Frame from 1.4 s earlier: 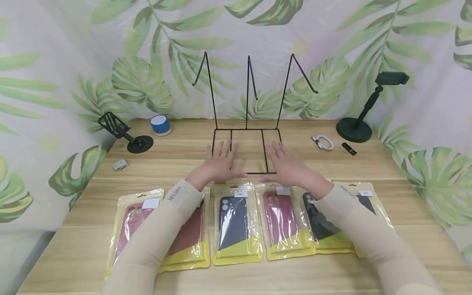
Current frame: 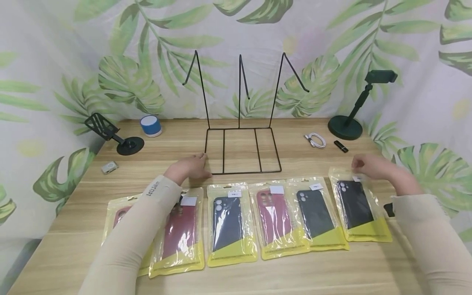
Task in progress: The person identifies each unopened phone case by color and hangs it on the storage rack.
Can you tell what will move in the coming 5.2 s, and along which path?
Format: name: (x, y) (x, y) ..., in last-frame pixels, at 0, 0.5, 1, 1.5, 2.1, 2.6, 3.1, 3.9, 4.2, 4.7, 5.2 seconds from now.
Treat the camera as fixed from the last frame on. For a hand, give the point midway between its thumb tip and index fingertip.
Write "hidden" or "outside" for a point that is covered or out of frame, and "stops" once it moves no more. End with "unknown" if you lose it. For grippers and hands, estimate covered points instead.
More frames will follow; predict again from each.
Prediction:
black phone case in yellow pouch: (357, 205) (347, 180) (316, 142) (295, 124) (285, 110) (280, 95) (275, 88) stops
right hand: (342, 170) (337, 144) (323, 119) (305, 91) (291, 79) (284, 66) (280, 59) (297, 143) (296, 174) (299, 183) (304, 178)

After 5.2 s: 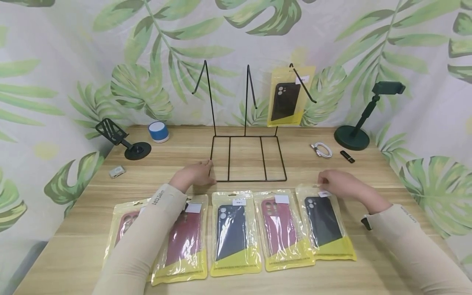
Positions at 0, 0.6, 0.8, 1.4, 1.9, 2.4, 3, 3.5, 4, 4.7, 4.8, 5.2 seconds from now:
black phone case in yellow pouch: (323, 222) (323, 199) (322, 194) (311, 155) (302, 130) (297, 125) (291, 111) (287, 103) stops
right hand: (310, 187) (316, 164) (318, 160) (318, 128) (314, 103) (305, 96) (296, 83) (292, 75) (300, 77) (276, 193) (275, 194) (275, 198)

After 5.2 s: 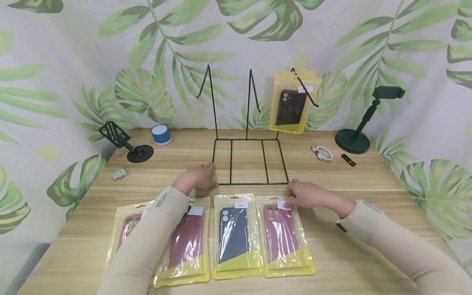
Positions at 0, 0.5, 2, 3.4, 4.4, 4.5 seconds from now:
red phone case in yellow pouch: (282, 234) (281, 241) (258, 147) (252, 106) (250, 103) (250, 103)
right hand: (277, 200) (279, 201) (268, 118) (254, 83) (263, 91) (263, 103)

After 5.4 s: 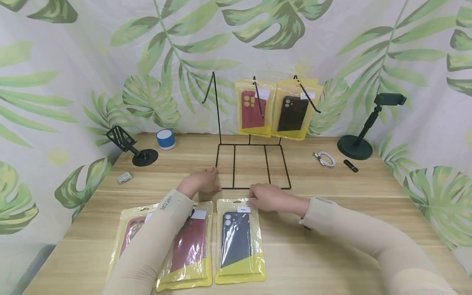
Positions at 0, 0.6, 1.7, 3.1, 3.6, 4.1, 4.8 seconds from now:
black phone case in yellow pouch: (237, 240) (236, 239) (280, 174) (299, 130) (296, 120) (296, 117) (297, 116)
right hand: (241, 201) (244, 204) (293, 154) (312, 103) (307, 92) (308, 88) (280, 175)

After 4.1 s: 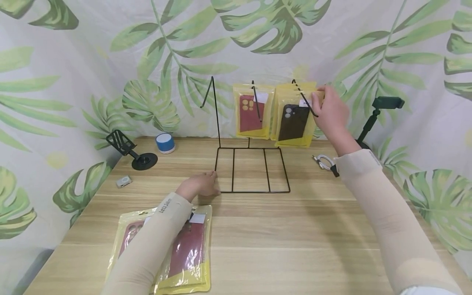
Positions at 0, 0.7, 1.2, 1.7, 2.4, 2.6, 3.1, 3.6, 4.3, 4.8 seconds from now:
red phone case in yellow pouch: (186, 249) (186, 249) (186, 249) (186, 249) (186, 249) (187, 249) (191, 243) (226, 204) (262, 159) (261, 147)
right hand: (306, 91) (279, 178) (274, 182) stops

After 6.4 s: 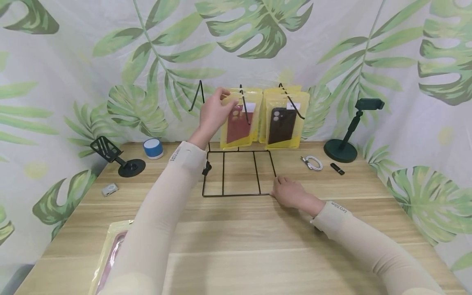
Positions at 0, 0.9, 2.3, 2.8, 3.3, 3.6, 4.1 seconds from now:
red phone case in yellow pouch: (113, 257) (113, 257) (126, 267) (125, 269) (133, 256) (161, 240) (208, 215)
left hand: (225, 98) (186, 165) (125, 218) (122, 220) (134, 208) (154, 192) (193, 172)

